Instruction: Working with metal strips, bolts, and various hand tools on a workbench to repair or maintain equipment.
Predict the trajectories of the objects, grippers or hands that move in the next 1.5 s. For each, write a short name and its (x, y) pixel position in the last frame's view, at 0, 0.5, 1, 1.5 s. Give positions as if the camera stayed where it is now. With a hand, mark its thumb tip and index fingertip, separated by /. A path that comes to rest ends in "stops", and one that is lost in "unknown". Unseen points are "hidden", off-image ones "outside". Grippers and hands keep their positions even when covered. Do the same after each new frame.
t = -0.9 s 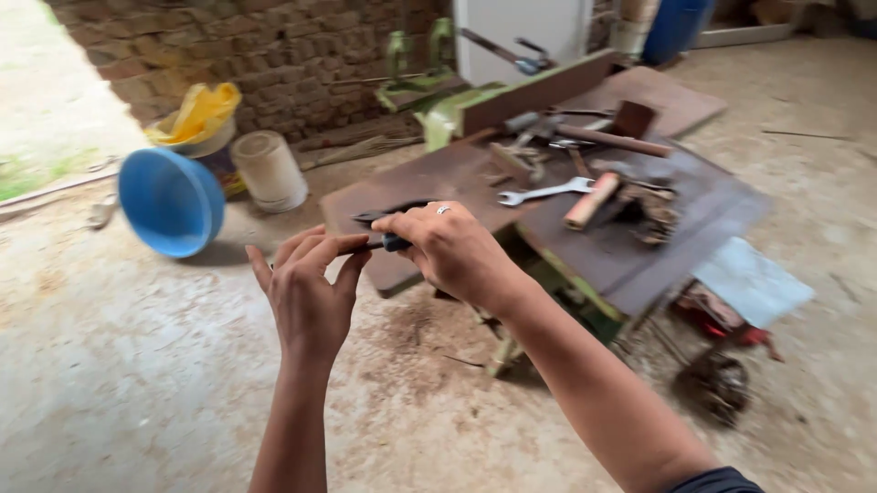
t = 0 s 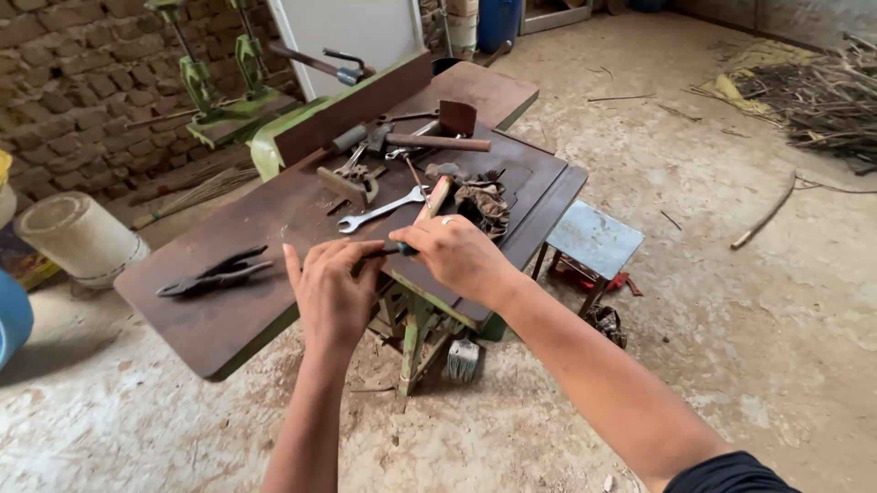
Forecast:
screwdriver with blue and black handle: (397, 248) (401, 227) (405, 225) (420, 227)
left hand: (381, 259)/(377, 245) (388, 236)/(386, 230) (395, 230)/(388, 227) (406, 223)/(391, 210)
right hand: (415, 259)/(396, 235) (416, 235)/(407, 214) (421, 221)/(412, 222) (436, 224)/(412, 192)

